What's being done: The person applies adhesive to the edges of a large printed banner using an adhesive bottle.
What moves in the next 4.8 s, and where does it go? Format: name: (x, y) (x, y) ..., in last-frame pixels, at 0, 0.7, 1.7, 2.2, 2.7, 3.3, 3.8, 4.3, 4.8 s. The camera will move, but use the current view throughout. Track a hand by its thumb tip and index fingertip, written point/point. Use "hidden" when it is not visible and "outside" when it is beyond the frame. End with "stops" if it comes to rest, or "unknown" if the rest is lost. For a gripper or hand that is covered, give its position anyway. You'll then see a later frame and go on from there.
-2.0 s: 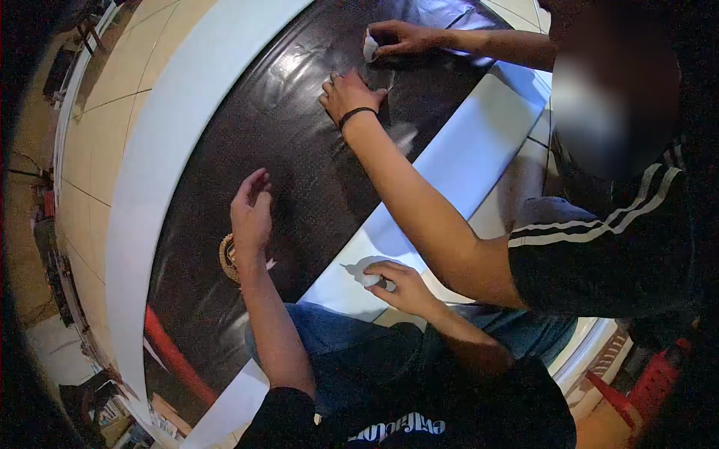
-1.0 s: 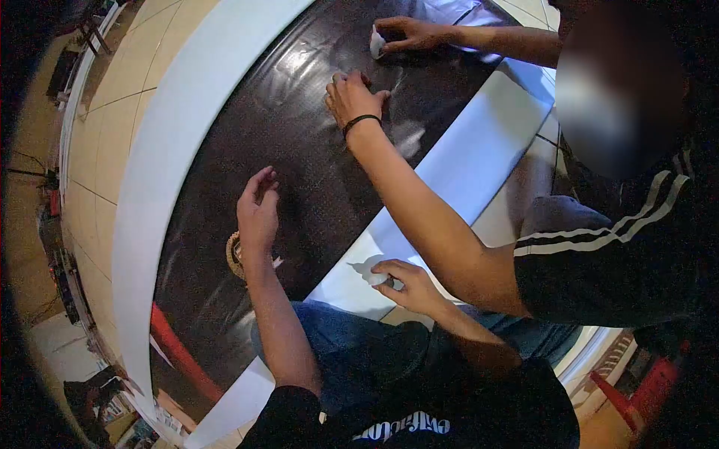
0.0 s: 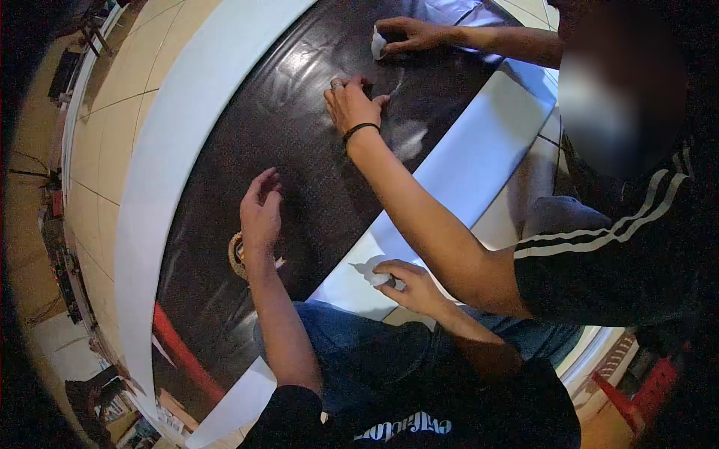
small white adhesive bottle: (380, 280) (380, 279) (380, 279) (382, 279) (380, 279) (377, 279) (412, 327) (451, 376) (450, 386)
right hand: (363, 155)/(353, 137) (368, 119)/(347, 102) (370, 125)/(342, 107) (363, 148)/(331, 138) (380, 287)/(377, 270) (378, 288)/(375, 273) (405, 336)/(407, 318) (443, 384)/(450, 371) (439, 392)/(446, 381)

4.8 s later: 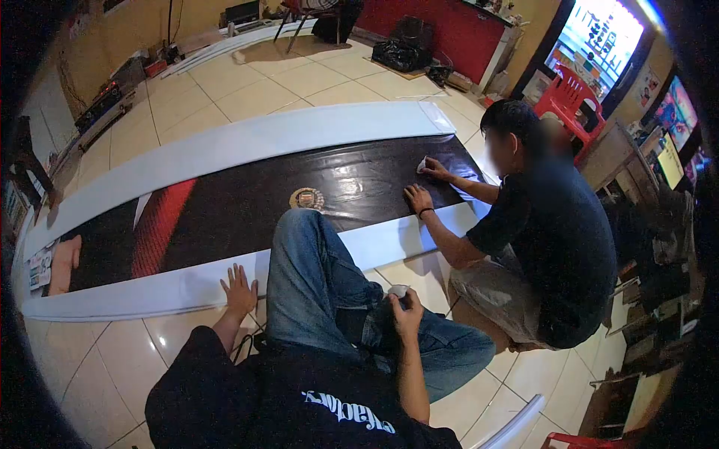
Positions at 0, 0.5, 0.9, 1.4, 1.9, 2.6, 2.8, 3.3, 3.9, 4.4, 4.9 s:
small white adhesive bottle: (399, 292) (403, 293) (400, 289) (405, 279) (410, 281) (410, 282) (410, 281) (406, 278) stops
left hand: (255, 282)/(240, 267) (269, 258)/(264, 240) (296, 235)/(293, 216) (341, 203)/(345, 188) (386, 182)/(390, 172) (399, 211)/(393, 194) (373, 212)/(371, 194) (365, 215)/(367, 195) (390, 202)/(396, 187) (431, 194)/(436, 180) (408, 199)/(411, 184)
right hand: (390, 295)/(398, 287) (395, 297)/(402, 291) (394, 292)/(400, 287) (398, 281)/(404, 277) (402, 281)/(408, 277) (403, 283)/(409, 280) (403, 282)/(407, 279) (399, 279)/(403, 275) stops

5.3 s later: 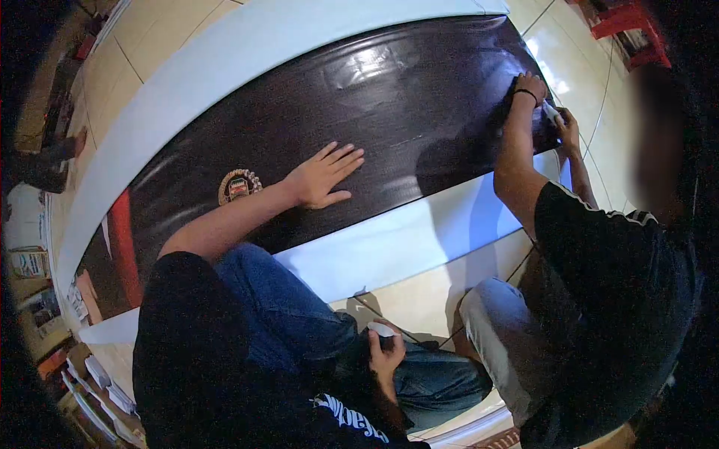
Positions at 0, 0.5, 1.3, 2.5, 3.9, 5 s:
left hand: (350, 193)/(360, 158) (320, 185)/(310, 140) (199, 237)/(188, 210) (212, 224)/(194, 195) (208, 261)/(185, 245) (228, 244)/(214, 225)

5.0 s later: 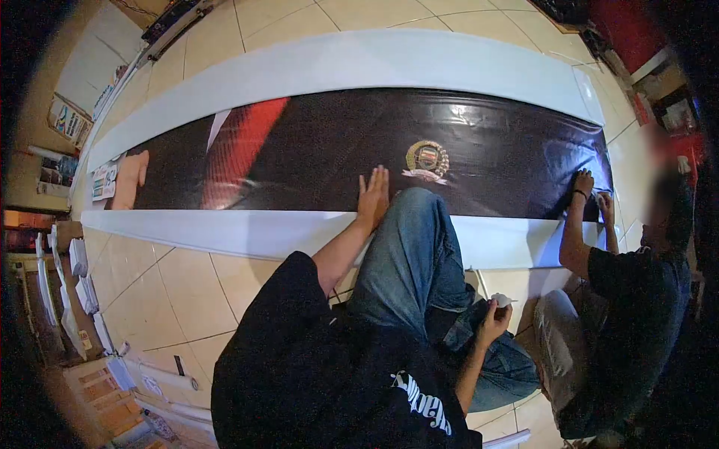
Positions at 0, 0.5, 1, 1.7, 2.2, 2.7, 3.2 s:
left hand: (391, 192)/(389, 171) (318, 178)/(292, 171) (267, 175)/(247, 174) (395, 189)/(406, 168) (475, 192)/(489, 173) (524, 198)/(538, 181) (530, 201)/(543, 181)

